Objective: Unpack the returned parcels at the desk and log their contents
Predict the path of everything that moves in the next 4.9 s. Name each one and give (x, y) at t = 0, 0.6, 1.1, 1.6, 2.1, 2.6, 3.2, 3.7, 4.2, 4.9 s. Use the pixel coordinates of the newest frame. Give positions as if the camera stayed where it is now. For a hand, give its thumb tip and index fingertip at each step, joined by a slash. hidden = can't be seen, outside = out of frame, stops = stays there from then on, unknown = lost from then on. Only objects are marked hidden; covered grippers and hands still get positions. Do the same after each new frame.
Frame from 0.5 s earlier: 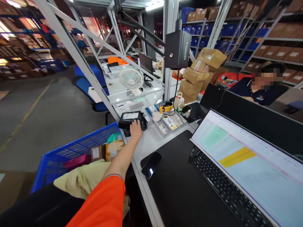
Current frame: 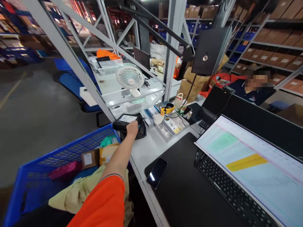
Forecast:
black plastic parcel with white label: (128, 122) (183, 186) outside outside outside outside outside outside outside outside
left hand: (136, 124)/(137, 123) (171, 222)/outside outside outside outside outside outside outside/(204, 225) outside/(204, 226) outside

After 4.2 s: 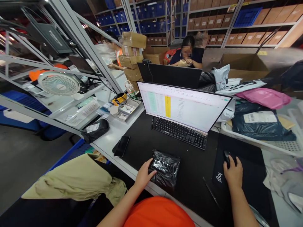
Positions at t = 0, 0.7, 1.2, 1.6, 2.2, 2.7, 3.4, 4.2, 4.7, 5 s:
black plastic parcel with white label: (165, 168) (163, 175) (164, 175) (161, 177) (162, 180) (163, 176) (158, 177) (160, 179) (162, 178) (165, 175)
slim black utility knife: (211, 192) (210, 190) (202, 191) (160, 184) (159, 190) (209, 188) (210, 196) stops
left hand: (154, 170)/(153, 158) (152, 178)/(148, 166) (158, 178)/(159, 172) (157, 179)/(156, 178) (153, 178)/(153, 182) (160, 179)/(160, 173) (159, 175)/(157, 178) (160, 177)/(156, 179) (156, 187)/(152, 188) (164, 173)/(161, 165)
right hand: (225, 162)/(229, 156) (216, 196)/(224, 192) (201, 191)/(203, 185) (167, 185)/(171, 179) (174, 204)/(170, 190) (215, 199)/(216, 193) (167, 175)/(166, 163) (170, 172)/(168, 164) (181, 172)/(176, 171) (174, 172)/(173, 163)

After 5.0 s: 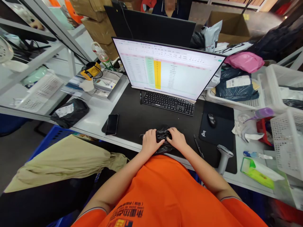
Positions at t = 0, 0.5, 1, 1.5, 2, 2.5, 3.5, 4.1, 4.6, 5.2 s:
black plastic parcel with white label: (161, 140) (160, 143) (161, 144) (163, 141) (162, 136) (158, 138) (164, 158) (162, 142) (164, 132) (168, 139)
left hand: (160, 139)/(157, 133) (163, 146)/(161, 146) (163, 151)/(161, 151) (175, 157)/(174, 153) (171, 156)/(161, 157) (155, 137)/(153, 140) (148, 195)/(132, 189) (146, 145)/(139, 147) (148, 134)/(151, 134) (171, 139)/(171, 137)
right hand: (169, 136)/(167, 130) (165, 133)/(163, 134) (170, 137)/(165, 130) (178, 148)/(176, 146) (180, 131)/(175, 128) (168, 139)/(164, 134) (187, 195)/(199, 185) (177, 144)/(183, 145) (180, 148)/(178, 151) (177, 149)/(176, 136)

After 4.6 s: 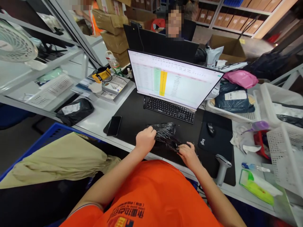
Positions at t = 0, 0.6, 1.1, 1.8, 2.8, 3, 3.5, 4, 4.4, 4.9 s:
black plastic parcel with white label: (166, 136) (169, 144) (169, 148) (165, 145) (163, 145) (163, 146) (163, 145) (163, 147) (165, 152) (166, 151)
slim black utility knife: (202, 152) (202, 152) (202, 152) (195, 144) (166, 146) (171, 148) (195, 151) (193, 151) stops
left hand: (151, 137)/(154, 137) (172, 144)/(172, 142) (172, 149)/(166, 150) (162, 143)/(162, 144) (158, 140)/(157, 143) (156, 139)/(155, 141) (159, 139)/(158, 141) (164, 147)/(161, 146) (165, 153)/(163, 149) (166, 153)/(164, 155)
right hand: (180, 153)/(179, 156) (177, 155)/(176, 142) (184, 154)/(181, 151) (195, 151)/(192, 147) (170, 153)/(168, 146) (174, 156)/(171, 149) (195, 155)/(192, 148) (171, 145)/(166, 139) (169, 151)/(168, 150) (175, 146)/(169, 137)

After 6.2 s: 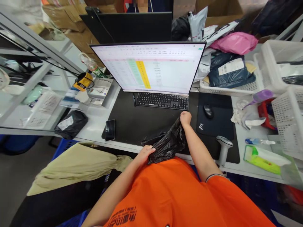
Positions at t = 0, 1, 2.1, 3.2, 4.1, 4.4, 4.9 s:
black plastic parcel with white label: (166, 144) (165, 146) (162, 140) (156, 141) (157, 146) (155, 144) (152, 148)
right hand: (176, 111)/(178, 110) (162, 137)/(163, 133) (176, 120)/(175, 117) (169, 147)/(165, 148) (158, 170)/(154, 168) (155, 171)/(152, 168) (170, 152)/(179, 153)

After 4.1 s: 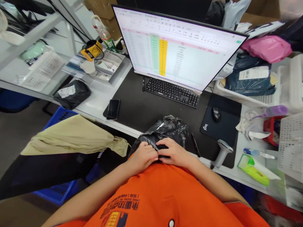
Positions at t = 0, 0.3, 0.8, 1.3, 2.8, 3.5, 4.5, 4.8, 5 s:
black plastic parcel with white label: (163, 136) (162, 133) (159, 136) (155, 131) (158, 135) (162, 137) (158, 147) (158, 140) (158, 137)
left hand: (158, 156)/(154, 160) (156, 166)/(147, 160) (145, 148)/(134, 145) (148, 157)/(139, 149) (150, 132)/(149, 121) (151, 128)/(155, 120) (144, 147)/(154, 137) (147, 138)/(153, 129) (147, 131)/(150, 125)
right hand: (160, 159)/(157, 156) (157, 159)/(154, 156) (177, 144)/(185, 147) (159, 148)/(154, 141) (162, 131)/(159, 124) (162, 125)/(160, 123) (168, 135)/(166, 132) (164, 125)/(166, 122) (166, 126)/(163, 121)

